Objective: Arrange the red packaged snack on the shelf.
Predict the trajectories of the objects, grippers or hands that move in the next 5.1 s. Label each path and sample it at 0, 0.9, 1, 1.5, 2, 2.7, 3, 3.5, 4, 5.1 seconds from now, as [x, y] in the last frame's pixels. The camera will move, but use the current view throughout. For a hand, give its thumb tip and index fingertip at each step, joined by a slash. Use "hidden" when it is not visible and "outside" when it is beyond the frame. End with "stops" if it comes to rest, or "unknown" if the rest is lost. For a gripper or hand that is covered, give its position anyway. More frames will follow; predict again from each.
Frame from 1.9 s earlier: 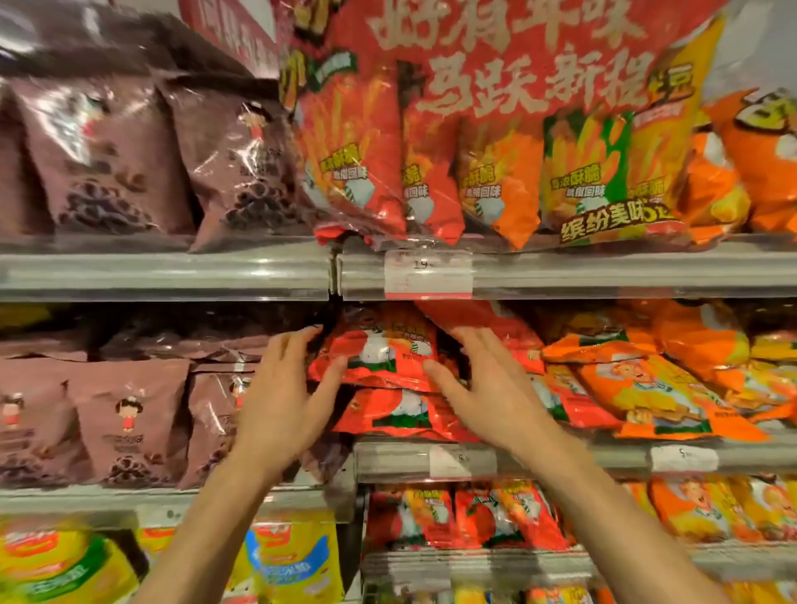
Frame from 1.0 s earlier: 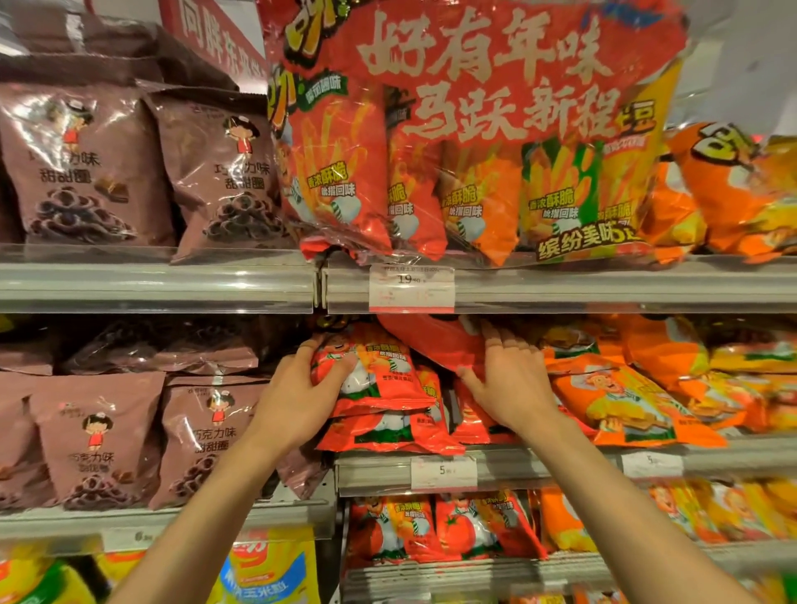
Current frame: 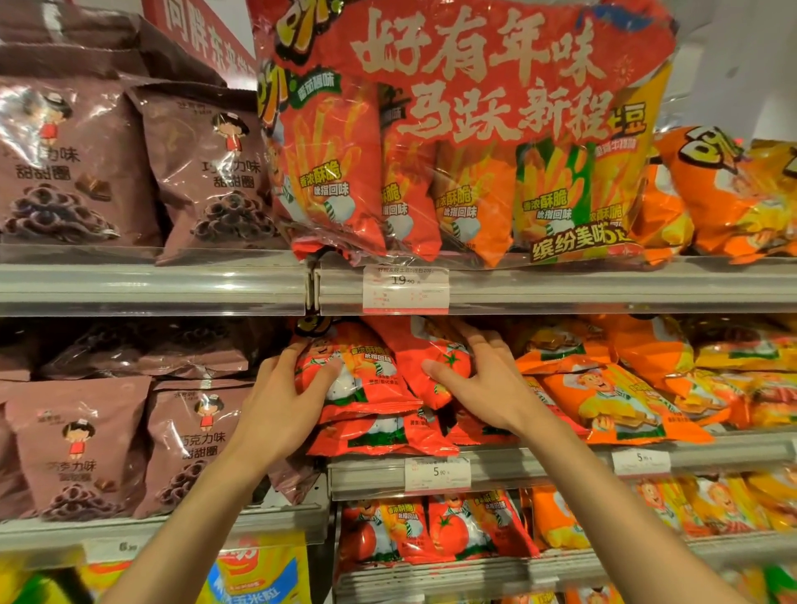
red tomato-flavor snack bag: [357, 372] [374, 372] [375, 372] [369, 378] [364, 405] [269, 410] [256, 410] [240, 412] [246, 414] [319, 398]
red tomato-flavor snack bag: [380, 433] [380, 433] [380, 433] [380, 433] [382, 424] [383, 414] [377, 406] [367, 375] [369, 367] [387, 359]
red tomato-flavor snack bag: [430, 356] [468, 355] [476, 352] [475, 351] [489, 356] stops
left hand: [334, 359]/[304, 338] [352, 354]/[323, 329] [353, 354]/[324, 329] [344, 360]/[324, 334] [339, 392]/[311, 351] [239, 370]/[217, 340] [221, 368]/[197, 340] [206, 365]/[183, 337] [214, 371]/[193, 340] [289, 356]/[263, 329]
right hand: [426, 362]/[456, 326] [457, 360]/[469, 341] [468, 355]/[481, 337] [463, 352]/[481, 336] [392, 377]/[418, 358] [356, 360]/[400, 353] [334, 393]/[399, 360] [346, 355]/[377, 358] [345, 360]/[391, 366] [374, 336]/[367, 351]

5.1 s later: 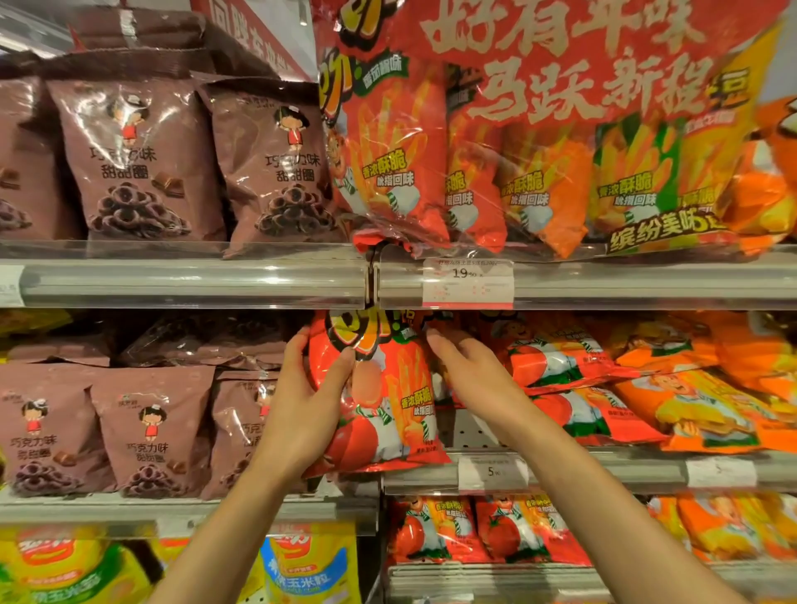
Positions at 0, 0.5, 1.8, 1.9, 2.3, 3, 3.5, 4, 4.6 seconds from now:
red tomato-flavor snack bag: [374, 392] [425, 374] [438, 373] stops
red tomato-flavor snack bag: [548, 354] [549, 350] [547, 355] [547, 355] [547, 355] [542, 357] [545, 368] [582, 387] [466, 411]
left hand: [346, 350]/[319, 322] [400, 339]/[364, 311] [445, 399]/[456, 384] [477, 403]/[490, 389] [523, 380]/[522, 369] [534, 350]/[516, 333] [534, 350]/[496, 338] [585, 349]/[523, 327] [456, 390]/[416, 342]
right hand: [429, 331]/[421, 346] [500, 368]/[522, 348] [655, 384]/[649, 382] [682, 384]/[676, 387] [729, 383]/[721, 384] [580, 337]/[598, 360] [588, 338]/[601, 326] [640, 380]/[647, 340] [531, 356]/[538, 332]

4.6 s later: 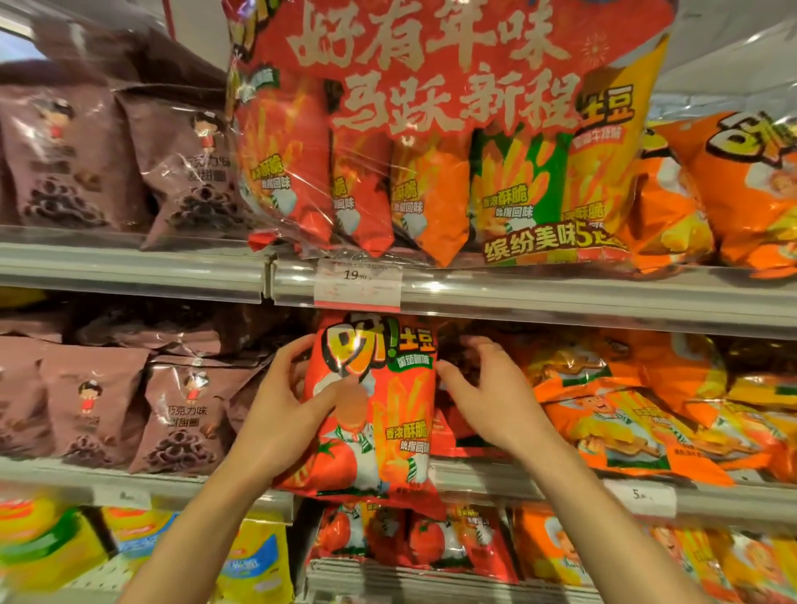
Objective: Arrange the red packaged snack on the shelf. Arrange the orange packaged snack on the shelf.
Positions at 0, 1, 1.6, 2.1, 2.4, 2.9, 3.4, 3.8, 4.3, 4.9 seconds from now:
red tomato-flavor snack bag: [371, 411] [352, 405] [361, 405] [358, 405] [380, 407] [434, 382] [440, 385] [438, 383] [445, 386] [445, 386]
red tomato-flavor snack bag: [463, 423] [469, 383] [455, 363] [450, 364] [460, 366] hidden hidden hidden hidden hidden
left hand: [350, 388]/[323, 340] [327, 373]/[298, 331] [337, 375]/[307, 334] [335, 376]/[304, 334] [358, 383]/[326, 340] [373, 365]/[360, 338] [372, 407]/[359, 369] [366, 411]/[355, 372] [373, 501]/[376, 479] [536, 517]/[545, 495]
right hand: [438, 362]/[459, 340] [462, 353]/[474, 326] [444, 369]/[487, 334] [457, 337]/[477, 326] [456, 358]/[462, 345] [452, 341]/[484, 322] [419, 372]/[466, 334] [421, 374]/[466, 339] [529, 522]/[525, 514] [724, 522]/[709, 518]

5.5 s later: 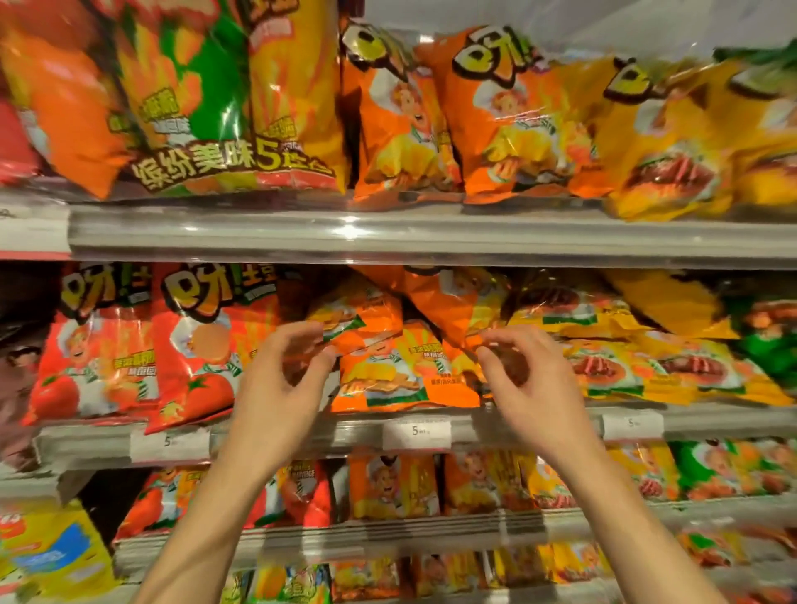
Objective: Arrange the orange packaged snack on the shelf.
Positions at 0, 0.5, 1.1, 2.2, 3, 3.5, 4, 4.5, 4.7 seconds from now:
orange snack bag: [355, 318] [362, 310] [363, 310] [365, 324] [344, 365] [238, 379] [213, 372] [226, 378] [233, 375]
orange snack bag: [401, 371] [401, 371] [401, 371] [401, 371] [401, 371] [382, 362] [369, 332] [373, 325] [367, 325]
orange snack bag: [455, 301] [438, 297] [500, 292] [528, 300] stops
left hand: [332, 348]/[326, 328] [367, 333]/[338, 293] [361, 332]/[339, 293] [368, 348]/[356, 300] [322, 319]/[297, 295] [218, 341]/[187, 289] [193, 330]/[165, 281] [212, 339]/[178, 291] [216, 339]/[184, 290]
right hand: [482, 350]/[480, 339] [439, 322]/[468, 323] [502, 318]/[516, 283] [373, 287]/[419, 295] [404, 316]/[418, 307] [347, 339]/[418, 316] [354, 313]/[395, 309] [371, 311]/[399, 330] [368, 315]/[397, 321]

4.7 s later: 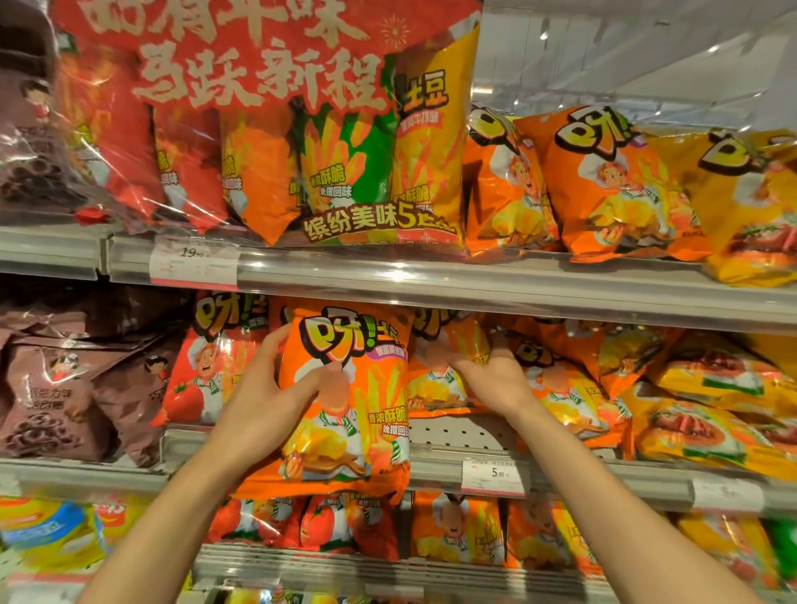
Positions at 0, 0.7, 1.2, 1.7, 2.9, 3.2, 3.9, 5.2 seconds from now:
orange snack bag: [342, 401] [358, 398] [423, 399] [457, 372] stops
orange snack bag: [448, 364] [461, 361] [490, 337] hidden hidden hidden hidden hidden
orange snack bag: [613, 351] [613, 351] [613, 351] [613, 351] [613, 351] [613, 351] [613, 351] [599, 380]
left hand: [336, 367]/[310, 321] [354, 370]/[326, 319] [398, 367]/[384, 325] [354, 397]/[340, 361] [445, 475]/[455, 464] [548, 475]/[541, 471] [592, 390]/[574, 374] [574, 390]/[579, 369]
right hand: [450, 354]/[475, 361] [475, 341]/[490, 352] [440, 359]/[447, 358] [460, 353]/[513, 355] [602, 505]/[595, 503] [694, 488]/[681, 493] [699, 388]/[686, 380] [661, 349]/[657, 345]

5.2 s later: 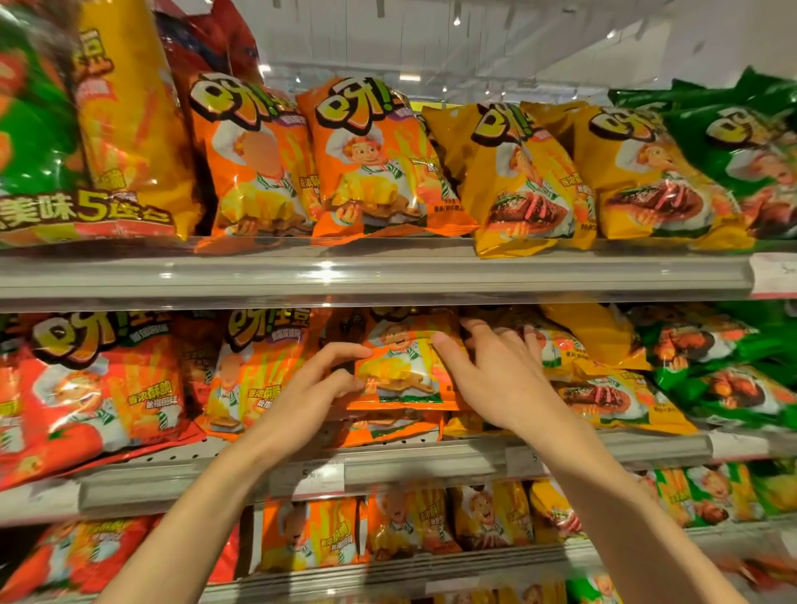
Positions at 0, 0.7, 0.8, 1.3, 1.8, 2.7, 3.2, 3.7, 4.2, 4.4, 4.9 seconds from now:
orange snack bag: [408, 364] [408, 390] [403, 395] [294, 418] [261, 412] [251, 407] [253, 406] [270, 407] [354, 373] stops
orange snack bag: [389, 426] [389, 426] [389, 426] [389, 426] [393, 383] [373, 355] [372, 349] [369, 351] hidden hidden hidden
left hand: [364, 379]/[373, 357] [391, 357]/[376, 350] [382, 369]/[369, 355] [263, 391]/[246, 366] [221, 377]/[200, 358] [208, 369]/[184, 353] [209, 374]/[189, 356] [227, 379]/[208, 360] [255, 371]/[238, 347] [282, 394]/[255, 357] [283, 401]/[259, 360]
right hand: [442, 328]/[463, 323] [441, 366]/[459, 339] [432, 368]/[459, 337] [364, 367]/[384, 353] [357, 373]/[410, 344] [371, 334]/[408, 332] [358, 344]/[396, 349] [370, 326]/[391, 331] [360, 330]/[392, 326] [354, 350]/[413, 322] [320, 385]/[381, 328]

